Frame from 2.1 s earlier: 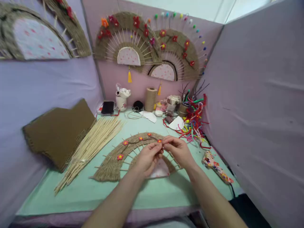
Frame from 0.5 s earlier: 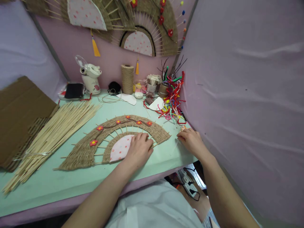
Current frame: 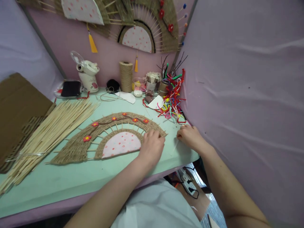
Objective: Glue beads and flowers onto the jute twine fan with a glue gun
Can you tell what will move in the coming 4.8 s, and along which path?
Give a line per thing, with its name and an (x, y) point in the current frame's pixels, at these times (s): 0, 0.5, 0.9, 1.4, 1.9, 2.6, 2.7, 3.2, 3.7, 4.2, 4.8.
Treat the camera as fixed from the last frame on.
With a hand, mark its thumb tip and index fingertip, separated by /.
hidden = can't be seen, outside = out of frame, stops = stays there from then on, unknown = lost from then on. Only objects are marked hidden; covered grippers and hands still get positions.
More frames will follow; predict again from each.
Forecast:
jute twine fan with red flowers: (112, 135) (112, 135) (112, 135) (112, 135) (112, 135) (112, 135) (112, 135) (120, 134) (121, 133) (111, 140) (113, 148)
left hand: (162, 143)/(163, 143) (178, 136)/(178, 139) (177, 136)/(177, 137) (179, 137)/(178, 138) (181, 138)/(182, 142) (132, 150)/(131, 145) (122, 150)/(123, 149) (127, 160)/(128, 158) (127, 161)/(129, 159) (82, 145)/(87, 135) (2, 109)/(27, 101)
right hand: (179, 136)/(178, 139) (187, 137)/(185, 136) (189, 138)/(186, 138) (182, 139)/(180, 140) (181, 141)/(181, 142) (159, 154)/(156, 150) (156, 153)/(153, 150) (117, 107)/(118, 105) (116, 104)/(117, 104) (108, 104)/(116, 104) (110, 113)/(116, 115)

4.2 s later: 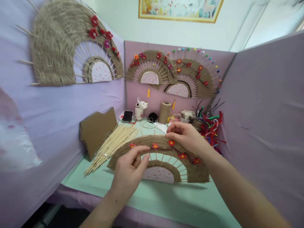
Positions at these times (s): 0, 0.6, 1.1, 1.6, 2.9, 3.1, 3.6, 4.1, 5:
jute twine fan with red flowers: (159, 160) (162, 168) (163, 164) (162, 157) (161, 156) (161, 154) (163, 136) stops
jute twine spool: (164, 113) (164, 113) (164, 113) (163, 113) (166, 129) (168, 118) stops
left hand: (148, 156)/(149, 151) (135, 131)/(143, 129) (157, 135)/(157, 143) (156, 136)/(154, 146) (155, 134)/(153, 143) (155, 131)/(153, 141) (158, 114)/(156, 120) (159, 112)/(158, 114) (162, 154)/(174, 152)
right hand: (165, 135)/(168, 135) (167, 140)/(169, 142) (170, 138)/(171, 140) (163, 105)/(163, 103) (174, 119)/(171, 118) (189, 148)/(182, 140) (183, 121)/(181, 122) (187, 121)/(185, 117) (176, 172)/(173, 172)

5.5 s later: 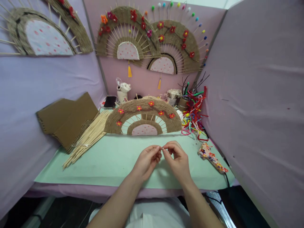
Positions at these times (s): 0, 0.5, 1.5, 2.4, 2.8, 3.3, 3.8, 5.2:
small pearl bead: (161, 148) (160, 151) (159, 149) (160, 152) (159, 153) (158, 152) (158, 153) (151, 146)
left hand: (160, 146)/(161, 148) (161, 151)/(160, 153) (157, 149)/(157, 150) (160, 151)/(159, 155) (160, 153)/(159, 156) (158, 153)/(156, 153) (157, 152)/(156, 153) (150, 146)/(149, 146)
right hand: (164, 149)/(163, 150) (164, 152)/(160, 150) (164, 153)/(159, 149) (164, 154)/(161, 154) (162, 155)/(158, 154) (162, 155)/(158, 153) (161, 155)/(158, 155) (206, 156)/(208, 151)

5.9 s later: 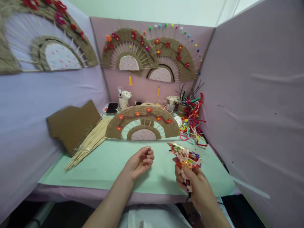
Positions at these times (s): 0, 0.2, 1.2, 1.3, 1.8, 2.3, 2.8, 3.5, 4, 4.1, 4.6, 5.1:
floral patterned glue gun: (186, 160) (173, 162) (167, 165) (167, 164) (167, 164) (167, 164) (167, 164) (167, 164) (171, 166) (179, 167) (186, 160) (188, 159)
small pearl bead: (150, 148) (149, 148) (149, 151) (149, 151) (149, 151) (149, 151) (149, 152) (149, 152) (147, 150) (146, 148) (143, 95) (146, 98)
left hand: (149, 147)/(147, 148) (148, 148)/(146, 149) (149, 150)/(149, 151) (149, 150)/(149, 152) (149, 150)/(149, 153) (149, 150)/(149, 153) (149, 151)/(149, 153) (149, 151)/(149, 153) (147, 150)/(147, 152) (147, 149)/(146, 151) (145, 95)/(142, 97) (147, 98)/(146, 100)
right hand: (181, 164)/(177, 169) (169, 167)/(163, 170) (163, 172)/(158, 172) (163, 172)/(158, 172) (163, 172)/(158, 172) (163, 172)/(158, 173) (163, 172)/(159, 176) (163, 172)/(160, 178) (167, 173)/(160, 173) (172, 172)/(164, 169) (181, 165)/(172, 163) (184, 163)/(174, 162)

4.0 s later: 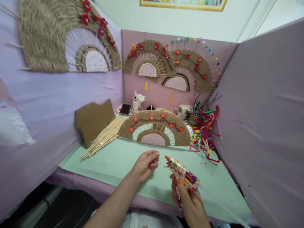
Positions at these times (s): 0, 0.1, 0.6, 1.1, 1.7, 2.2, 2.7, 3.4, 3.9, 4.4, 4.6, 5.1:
floral patterned glue gun: (183, 175) (191, 177) (199, 172) (199, 170) (200, 172) (200, 171) (198, 170) (198, 170) (199, 169) (201, 168) (197, 162) (194, 168)
small pearl bead: (159, 153) (159, 152) (163, 100) (163, 103) (164, 105) (164, 105) (163, 105) (163, 106) (162, 106) hidden hidden hidden
left hand: (160, 153)/(158, 156) (160, 152)/(158, 155) (165, 101)/(161, 102) (164, 104)/(162, 105) (165, 107)/(163, 107) (165, 106)/(163, 107) (165, 106)/(162, 107) (164, 106)/(162, 107) (162, 107)/(162, 106) (162, 110)/(164, 104) stops
right hand: (177, 180)/(169, 180) (183, 181)/(174, 176) (194, 176)/(183, 172) (197, 175)/(184, 172) (196, 175)/(184, 171) (197, 174)/(185, 171) (195, 175)/(184, 171) (195, 174)/(184, 171) (195, 173)/(187, 180) (196, 171)/(191, 176) (197, 166)/(196, 161) (201, 135)/(198, 133)

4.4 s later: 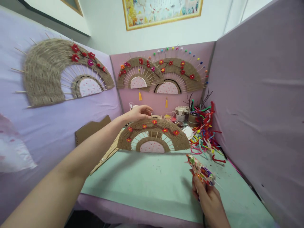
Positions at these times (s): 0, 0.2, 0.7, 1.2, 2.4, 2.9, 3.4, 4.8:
floral patterned glue gun: (200, 172) (198, 165) (197, 172) stops
right hand: (194, 176)/(191, 183) (198, 171)/(198, 165) (189, 137)/(187, 135) (152, 112)/(151, 113) (152, 114)/(151, 115) stops

